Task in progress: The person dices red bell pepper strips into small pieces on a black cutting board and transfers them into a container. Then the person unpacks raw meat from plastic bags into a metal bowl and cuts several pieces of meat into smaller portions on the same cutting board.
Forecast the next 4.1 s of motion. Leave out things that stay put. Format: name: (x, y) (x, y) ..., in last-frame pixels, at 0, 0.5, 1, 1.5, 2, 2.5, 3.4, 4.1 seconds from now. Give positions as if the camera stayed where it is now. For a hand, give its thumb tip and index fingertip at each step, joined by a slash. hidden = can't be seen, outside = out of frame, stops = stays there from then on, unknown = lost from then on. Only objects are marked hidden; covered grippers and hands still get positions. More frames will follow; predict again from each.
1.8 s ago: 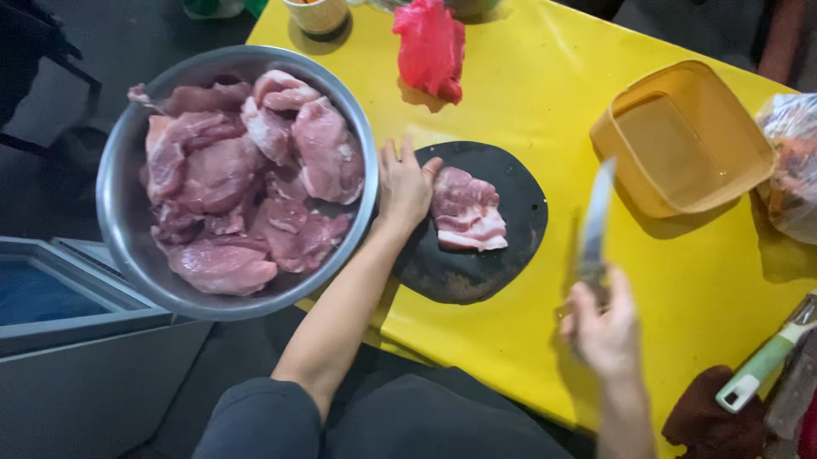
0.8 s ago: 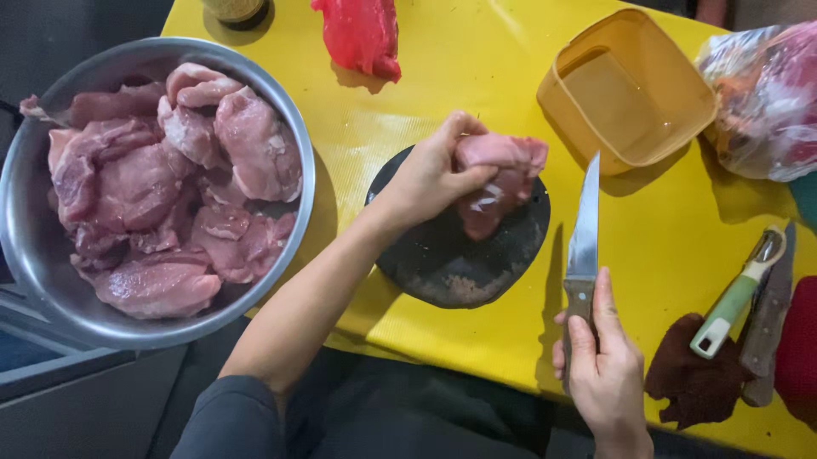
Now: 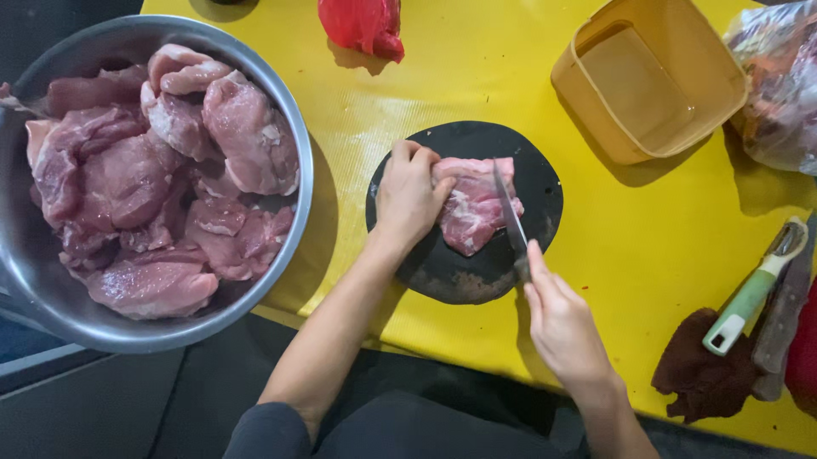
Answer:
pointed knife with shiny blade and brown handle: (517, 240) (484, 239) (539, 255) (553, 263) (497, 230) (509, 248) (485, 247) (476, 231)
squarish fat-streaked piece of pork: (477, 201) (474, 199) (493, 205) (490, 211) (477, 207) (487, 212) (481, 207) (483, 204)
left hand: (448, 178)/(433, 161) (439, 180)/(431, 157) (479, 199)/(470, 173) (477, 186)/(470, 154) (437, 161)/(433, 146) (469, 191)/(458, 177) (446, 187)/(442, 167) (445, 184)/(442, 168)
right hand: (528, 287)/(535, 243) (489, 287)/(491, 238) (542, 301)/(553, 252) (555, 315)/(570, 267) (506, 282)/(514, 236) (517, 302)/(523, 254) (490, 292)/(491, 241) (481, 268)/(484, 216)

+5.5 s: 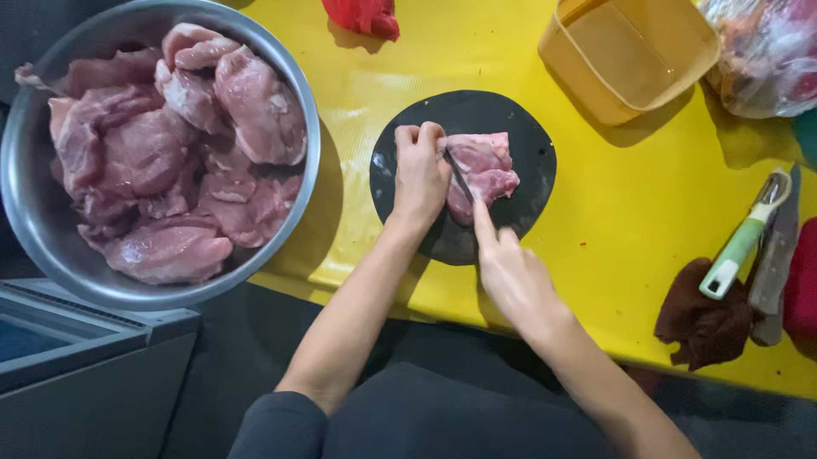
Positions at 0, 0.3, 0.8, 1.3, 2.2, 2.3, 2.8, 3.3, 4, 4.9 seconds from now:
pointed knife with shiny blade and brown handle: (467, 194) (510, 288) (598, 241) (598, 241) (586, 218) (544, 215) (524, 208) (507, 169) (544, 274) (502, 215)
dull-bladed knife with worn wooden handle: (776, 249) (776, 249) (776, 249) (783, 228) (696, 238) stops
squarish fat-streaked piece of pork: (480, 171) (489, 180) (489, 180) (495, 171) (496, 180) (499, 183) (500, 182) (497, 179) (488, 195) (458, 200)
narrow strip of pork: hidden (430, 174) hidden hidden (215, 141) stops
left hand: (435, 149)/(439, 134) (412, 144)/(409, 125) (325, 135)/(319, 108) (503, 170)/(487, 148) (486, 139)/(479, 109) (494, 148)/(490, 123) (504, 151)/(500, 148) (499, 147)/(496, 141) (503, 181)/(489, 152) (445, 171)/(442, 162)
right hand: (498, 257)/(486, 202) (541, 352)/(536, 298) (688, 273)/(694, 265) (774, 251)/(806, 253) (600, 268)/(623, 219) (565, 269)/(584, 215) (543, 255)/(542, 203) (537, 223)/(529, 168) (571, 330)/(571, 272) (528, 272)/(525, 222)

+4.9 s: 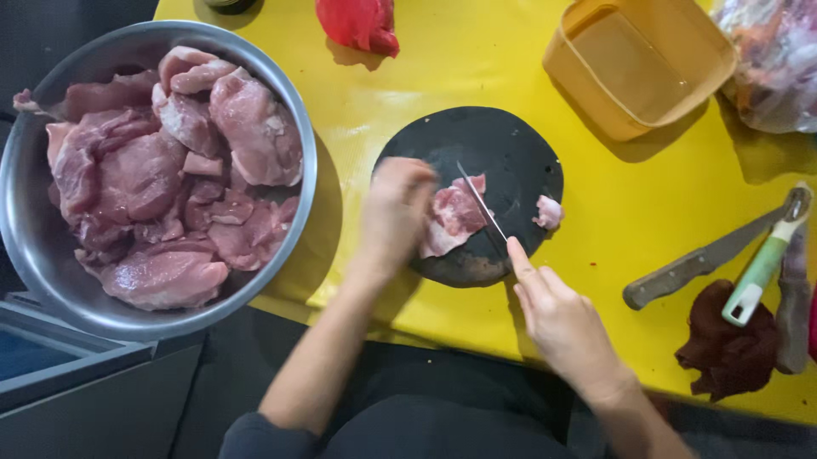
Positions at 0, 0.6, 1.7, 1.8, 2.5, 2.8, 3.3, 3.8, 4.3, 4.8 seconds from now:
pointed knife with shiny blade and brown handle: (498, 229) (474, 187) (524, 263) (554, 271) (631, 264) (565, 208) (422, 182) (456, 176) (577, 252) (588, 253)
squarish fat-streaked piece of pork: (453, 214) (467, 208) (422, 183) (460, 182) (650, 63) stops
tapered pink piece of pork: (77, 166) (77, 166) (77, 166) (77, 166) (77, 166) (77, 166) (96, 125) (143, 85) (477, 174) (483, 135)
small pale bit of pork fat: (548, 213) (548, 213) (548, 213) (548, 213) (562, 191) hidden hidden hidden hidden hidden
left hand: (433, 188)/(429, 179) (460, 200)/(457, 188) (434, 200)/(429, 165) (464, 190)/(461, 157) (561, 221)/(561, 182) (413, 185)/(405, 164) (84, 138)/(55, 126) (194, 155)/(152, 115) (461, 189)/(446, 164) (475, 181)/(490, 168)
right hand: (520, 293)/(516, 241) (503, 245)/(489, 199) (546, 321)/(546, 267) (563, 328)/(569, 276) (629, 315)/(650, 272) (573, 269)/(586, 218) (454, 232)/(449, 179) (480, 229)/(480, 170) (572, 313)/(597, 257) (580, 316)/(606, 261)

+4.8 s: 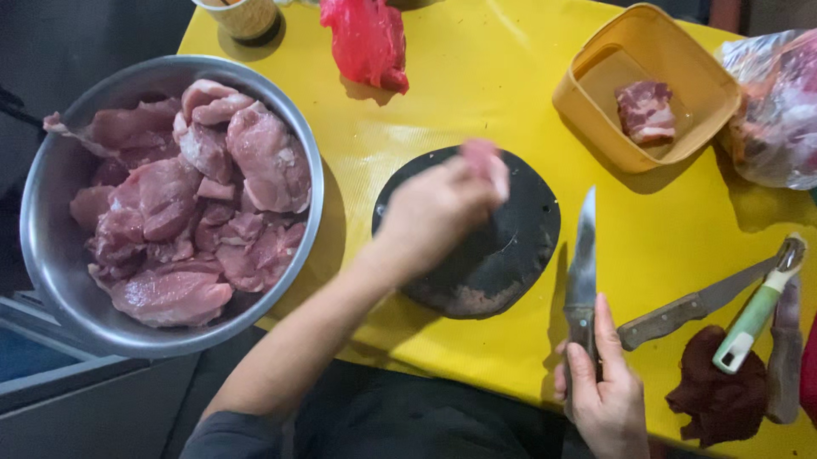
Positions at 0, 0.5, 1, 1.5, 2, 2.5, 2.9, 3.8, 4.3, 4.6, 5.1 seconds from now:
pointed knife with shiny blade and brown handle: (581, 291) (506, 284) (486, 286) (464, 252) (469, 260) (492, 334) (563, 322) (514, 304) (492, 226) (514, 324) (526, 298)
tapered pink piece of pork: (483, 172) (487, 220) (478, 215) (480, 208) (484, 212) (493, 221) (493, 221) (466, 232) (464, 228) (462, 232) (457, 240)
fat-edged strip of pork: hidden hidden hidden hidden hidden (356, 196) (223, 214) stops
left hand: (473, 215)/(488, 204) (432, 239)/(427, 213) (437, 255)/(428, 215) (442, 249)/(443, 224) (445, 241)/(442, 228) (345, 195)/(345, 188) (466, 226)/(423, 198) (471, 269)/(472, 236) (475, 259)/(480, 236) (459, 258)/(469, 220) (433, 207)/(427, 193)
right hand: (570, 353)/(598, 299) (516, 344)/(518, 295) (504, 350)/(502, 302) (479, 305)/(476, 258) (483, 314)/(476, 262) (511, 385)/(507, 331) (571, 384)/(582, 331) (530, 361)/(529, 305) (504, 285)/(505, 237) (532, 379)/(528, 322) (540, 351)/(543, 297)

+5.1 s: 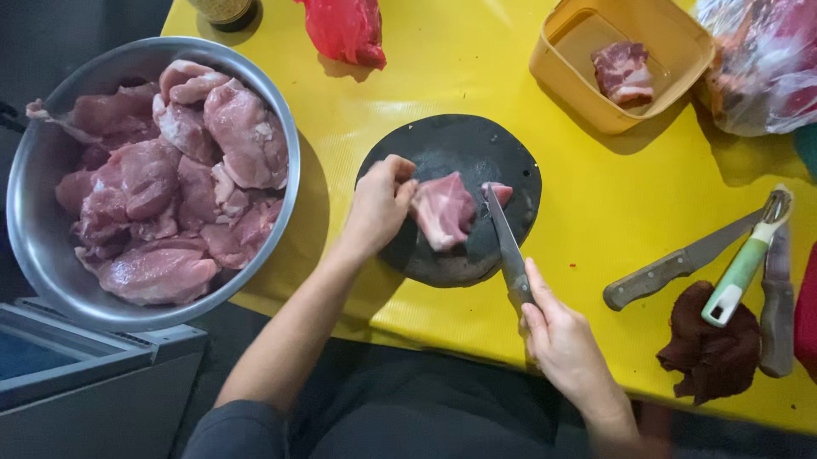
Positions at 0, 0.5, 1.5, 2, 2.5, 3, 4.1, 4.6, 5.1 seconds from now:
pointed knife with shiny blade and brown handle: (512, 261) (506, 269) (536, 264) (496, 280) (464, 266) (549, 249) (503, 248) (487, 247) (479, 228)
tapered pink piece of pork: (443, 209) (436, 220) (428, 185) (432, 202) (430, 197) (471, 190) (456, 173) (447, 183) (446, 181)
left hand: (418, 178)/(412, 165) (438, 204)/(426, 190) (431, 232)/(418, 225) (432, 214)/(428, 191) (434, 215)/(421, 196) (480, 230)/(471, 204) (459, 163)/(444, 151) (432, 154)/(421, 156) (435, 159)/(424, 159)
right hand: (527, 311)/(528, 260) (515, 328)/(522, 277) (538, 322)/(551, 271) (506, 334)/(514, 280) (479, 318)/(480, 267) (548, 302)/(564, 252) (508, 288)/(517, 243) (499, 294)/(498, 248) (495, 270)/(490, 228)

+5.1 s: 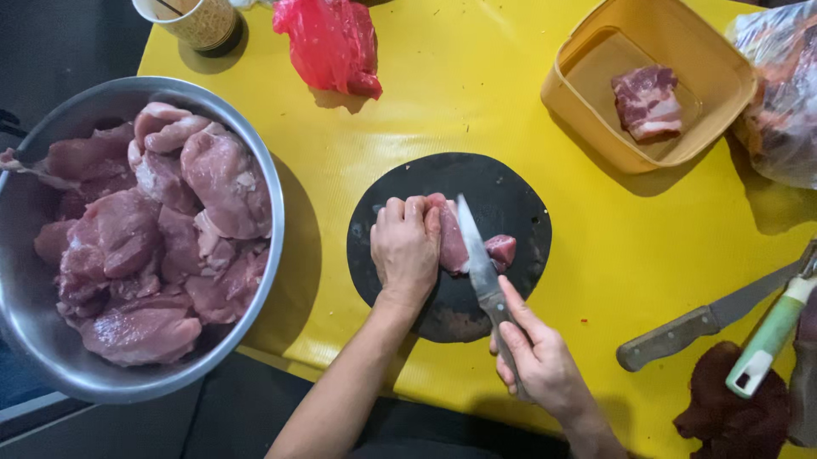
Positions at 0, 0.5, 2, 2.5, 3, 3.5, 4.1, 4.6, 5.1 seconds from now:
pointed knife with shiny blade and brown handle: (485, 283) (504, 288) (472, 293) (424, 263) (443, 344) (429, 307) (453, 337) (521, 336) (524, 330)
tapered pink piece of pork: (449, 235) (451, 238) (445, 224) (421, 234) (429, 264) (427, 257) (436, 264) (426, 280) (432, 236)
left hand: (438, 209)/(426, 209) (430, 212)/(423, 213) (427, 213)/(418, 214) (418, 240)/(395, 230) (411, 253)/(392, 230) (392, 245)/(386, 238) (386, 236)/(386, 234) (346, 236)/(355, 198) (442, 223)/(433, 226)
right hand: (501, 333)/(497, 281) (523, 339)/(519, 285) (485, 321)/(473, 270) (430, 304)/(429, 253) (461, 394)/(455, 336) (449, 363)/(445, 311) (477, 383)/(469, 329) (537, 398)/(541, 336) (534, 396)/(544, 335)

